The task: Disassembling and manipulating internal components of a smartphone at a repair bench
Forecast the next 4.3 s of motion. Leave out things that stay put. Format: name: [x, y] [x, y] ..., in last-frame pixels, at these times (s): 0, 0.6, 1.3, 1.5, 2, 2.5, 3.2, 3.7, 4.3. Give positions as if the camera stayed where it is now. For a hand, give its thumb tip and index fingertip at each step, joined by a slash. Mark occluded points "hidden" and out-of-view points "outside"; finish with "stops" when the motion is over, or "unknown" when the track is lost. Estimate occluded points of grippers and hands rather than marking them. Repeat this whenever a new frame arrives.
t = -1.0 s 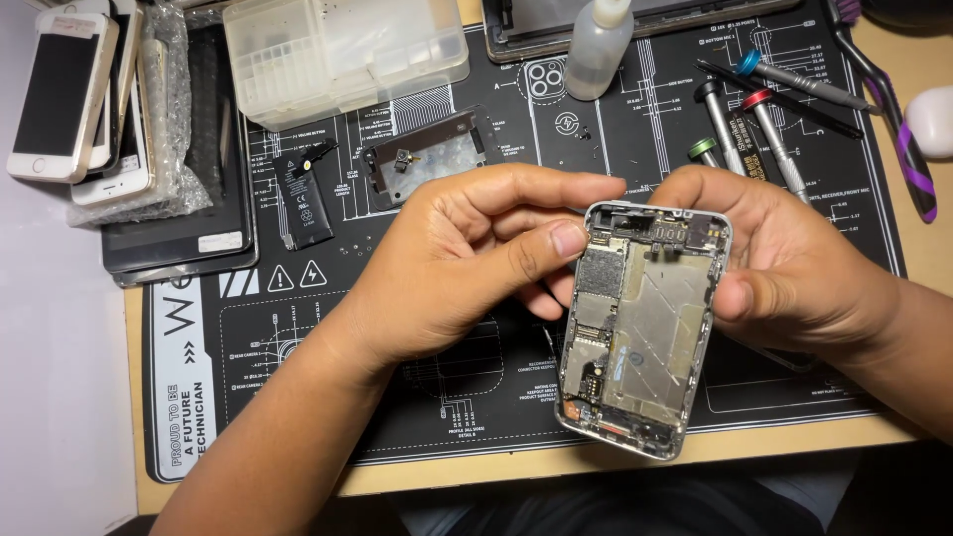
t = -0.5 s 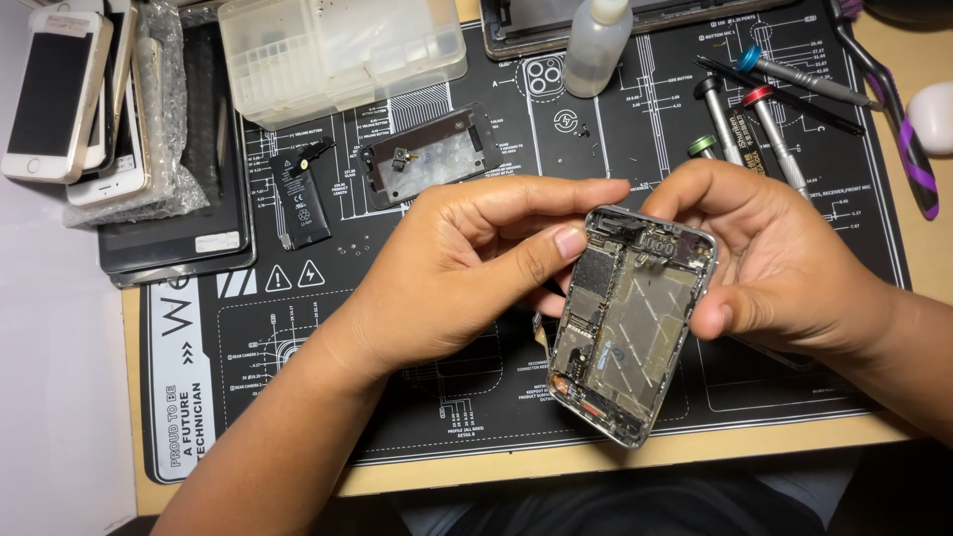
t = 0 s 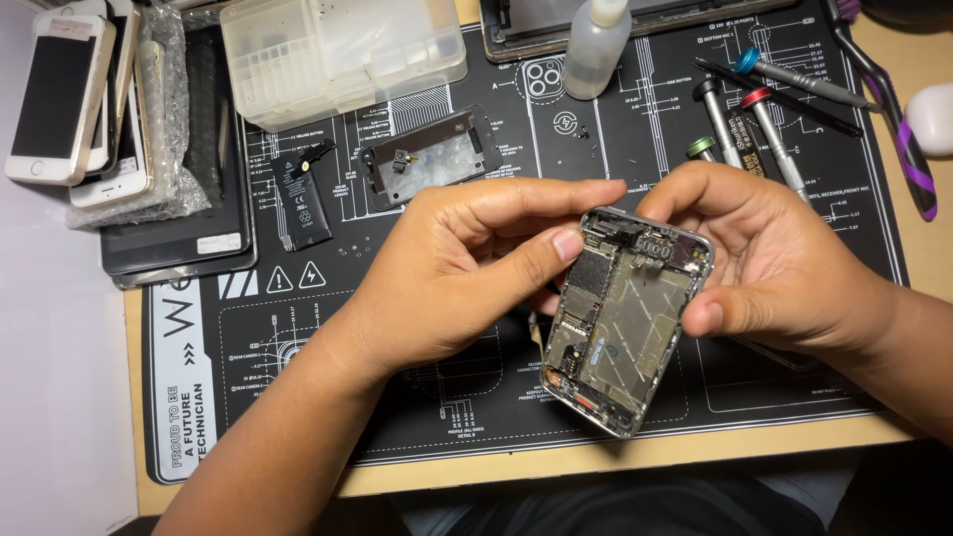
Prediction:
opened smartphone with exposed internals: [624, 322] [607, 300] [601, 293] [602, 290] [603, 299] [594, 290] [588, 291] [594, 293] [619, 210]
left hand: [577, 245]/[613, 196] [561, 230]/[593, 176] [554, 241]/[598, 167] [558, 255]/[596, 171] [572, 272]/[595, 190] [577, 260]/[586, 198] [582, 258]/[585, 195] [566, 226]/[585, 173] [540, 187]/[563, 165]
right hand: [695, 322]/[648, 232] [666, 283]/[625, 214] [660, 278]/[628, 211] [660, 278]/[625, 211] [658, 284]/[623, 224] [643, 279]/[614, 214] [638, 278]/[605, 214] [642, 244]/[599, 211] [686, 205]/[674, 108]

